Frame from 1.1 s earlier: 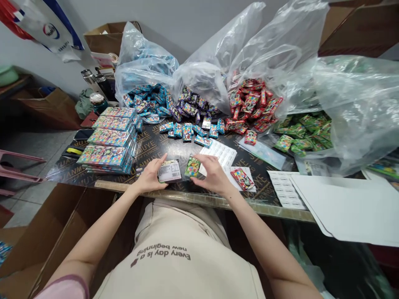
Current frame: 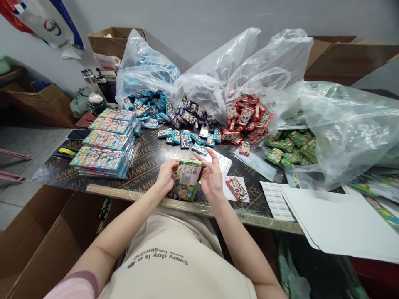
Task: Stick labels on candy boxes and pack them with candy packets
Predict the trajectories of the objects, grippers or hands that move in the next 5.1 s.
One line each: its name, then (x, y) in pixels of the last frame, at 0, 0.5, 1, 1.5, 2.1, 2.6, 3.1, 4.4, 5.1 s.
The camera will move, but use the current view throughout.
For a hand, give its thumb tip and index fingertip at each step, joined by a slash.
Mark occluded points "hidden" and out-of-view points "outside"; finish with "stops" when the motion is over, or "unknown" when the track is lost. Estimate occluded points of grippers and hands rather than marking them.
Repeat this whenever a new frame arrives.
clear candy sleeve with printed card: (187, 180) (184, 179) (188, 180) (189, 182) (189, 184) (189, 186) (187, 185) (183, 211) (187, 181)
left hand: (178, 159)/(177, 164) (182, 158)/(183, 157) (189, 163)/(186, 160) (189, 170)/(188, 164) (185, 172)/(187, 170) (185, 183)/(189, 180) (185, 176)/(185, 175) (179, 241)/(188, 243) (184, 178)/(188, 178)
right hand: (203, 159)/(207, 150) (198, 161)/(200, 158) (197, 163)/(196, 161) (198, 168)/(197, 166) (201, 173)/(198, 170) (201, 184)/(195, 179) (197, 178)/(194, 174) (226, 181)/(226, 177) (216, 177)/(216, 179)

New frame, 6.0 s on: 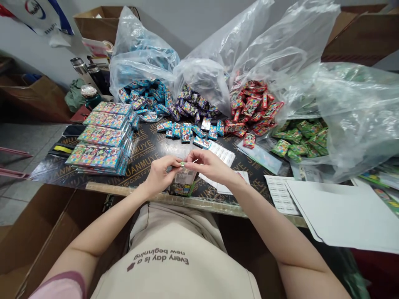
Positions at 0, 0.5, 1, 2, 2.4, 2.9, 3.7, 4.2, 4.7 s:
clear candy sleeve with printed card: (183, 180) (185, 181) (176, 156) (180, 180) (185, 178) (183, 180) (181, 180) (168, 172) (164, 172)
left hand: (181, 167)/(181, 169) (188, 170)/(182, 171) (150, 149)/(146, 145) (180, 167)/(180, 168) (184, 170)/(184, 171) (180, 168)/(181, 170) (185, 170)/(181, 167) (181, 197)/(185, 199) (181, 196)/(184, 199)
right hand: (183, 164)/(189, 167) (184, 164)/(192, 157) (196, 174)/(195, 164) (225, 172)/(223, 173) (229, 169)/(228, 171) (185, 165)/(190, 167) (182, 164)/(191, 160) (214, 161)/(203, 162) (190, 179)/(184, 170)

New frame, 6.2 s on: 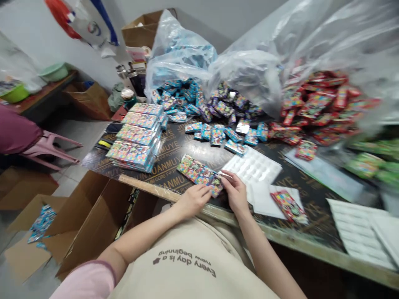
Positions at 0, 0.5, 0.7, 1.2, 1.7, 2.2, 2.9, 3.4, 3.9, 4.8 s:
clear candy sleeve with printed card: (200, 174) (202, 174) (202, 174) (213, 179) (197, 203) (201, 210) (214, 223) (203, 214) (204, 216) (198, 214)
left hand: (206, 198)/(212, 195) (207, 198)/(213, 195) (207, 198)/(214, 194) (207, 178)/(212, 172) (208, 192)/(212, 185) (207, 200)/(211, 192) (214, 214)/(219, 207) (208, 204)/(211, 195) (205, 209)/(207, 200) (213, 206)/(215, 197)
right hand: (221, 179)/(221, 173) (225, 178)/(225, 173) (225, 178)/(225, 173) (238, 178)/(227, 172) (223, 200)/(217, 191) (222, 210)/(212, 198) (219, 221)/(220, 217) (225, 216)/(216, 206) (219, 217)/(211, 211) (229, 215)/(219, 208)

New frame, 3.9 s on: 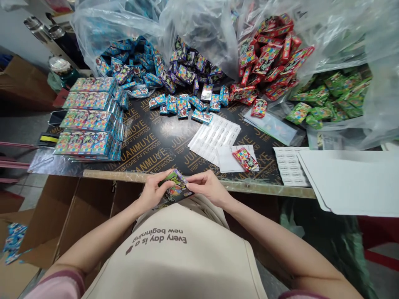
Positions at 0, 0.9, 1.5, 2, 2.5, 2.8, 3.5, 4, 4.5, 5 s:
clear candy sleeve with printed card: (173, 189) (169, 188) (167, 192) (185, 197) (177, 196) (177, 194) (177, 198) (176, 192) (172, 202) (163, 174)
purple candy box: hidden hidden hidden hidden hidden hidden hidden hidden (185, 199) (211, 135)
blue candy box: hidden hidden hidden hidden hidden hidden hidden hidden (163, 203) (159, 176)
left hand: (174, 181)/(177, 173) (181, 177)/(184, 168) (183, 179)/(186, 174) (200, 188)/(203, 184) (191, 185)/(194, 181) (190, 183)/(194, 178) (182, 191)/(189, 180) (178, 193)/(180, 187) (160, 224)/(183, 198) (163, 188)/(162, 158)
right hand: (185, 186)/(180, 182) (196, 181)/(188, 177) (192, 183)/(191, 187) (233, 179)/(229, 182) (248, 197)/(241, 192) (249, 196)/(243, 185) (199, 184)/(193, 184) (194, 191)/(190, 192) (196, 202)/(189, 201) (199, 169)/(198, 168)

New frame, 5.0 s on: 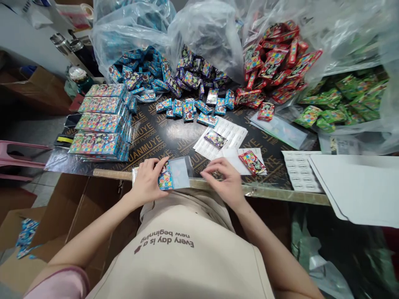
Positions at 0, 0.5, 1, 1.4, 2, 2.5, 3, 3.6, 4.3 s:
clear candy sleeve with printed card: (168, 174) (172, 174) (167, 180) (174, 182) (172, 183) (171, 182) (159, 166) (163, 156) (155, 158)
purple candy box: (216, 139) (216, 139) (216, 139) (216, 139) (216, 139) (216, 139) (216, 139) (214, 138) (196, 159)
blue candy box: (165, 176) (171, 175) (171, 182) (179, 180) (176, 186) (176, 185) (212, 172) (206, 160) (206, 160)
left hand: (168, 188)/(168, 159) (173, 185)/(172, 158) (170, 186)/(180, 171) (178, 190)/(191, 180) (174, 189)/(186, 174) (174, 189)/(185, 172) (155, 170)/(161, 150) (164, 168)/(165, 145) (181, 168)/(180, 151)
right hand: (204, 170)/(204, 169) (201, 173)/(194, 177) (192, 198)/(178, 185) (185, 194)/(184, 191) (183, 196)/(183, 195) (182, 194)/(182, 193) (216, 175)/(216, 179) (221, 147)/(218, 134) (195, 169)/(197, 148)

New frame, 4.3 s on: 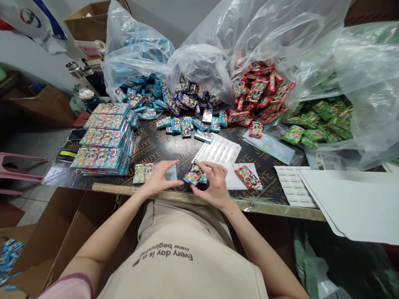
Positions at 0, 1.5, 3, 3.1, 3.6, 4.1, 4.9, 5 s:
clear candy sleeve with printed card: (155, 173) (172, 182) (167, 180) (167, 180) (174, 176) (187, 181) (181, 196) (181, 195)
purple candy box: (194, 174) (193, 186) (181, 181) (180, 180) (177, 176) hidden hidden hidden
blue candy box: (203, 178) (203, 178) (195, 183) (195, 181) (191, 175) hidden hidden hidden
left hand: (180, 183)/(179, 166) (173, 195)/(177, 166) (174, 191)/(180, 165) (174, 191)/(179, 165) (175, 190)/(179, 160) (179, 169)/(185, 162) stops
right hand: (194, 184)/(194, 164) (196, 198)/(194, 172) (197, 197)/(196, 169) (197, 197)/(195, 170) (197, 196)/(211, 161) (210, 156)/(199, 149) (196, 168)/(191, 168) (192, 168)/(191, 166)

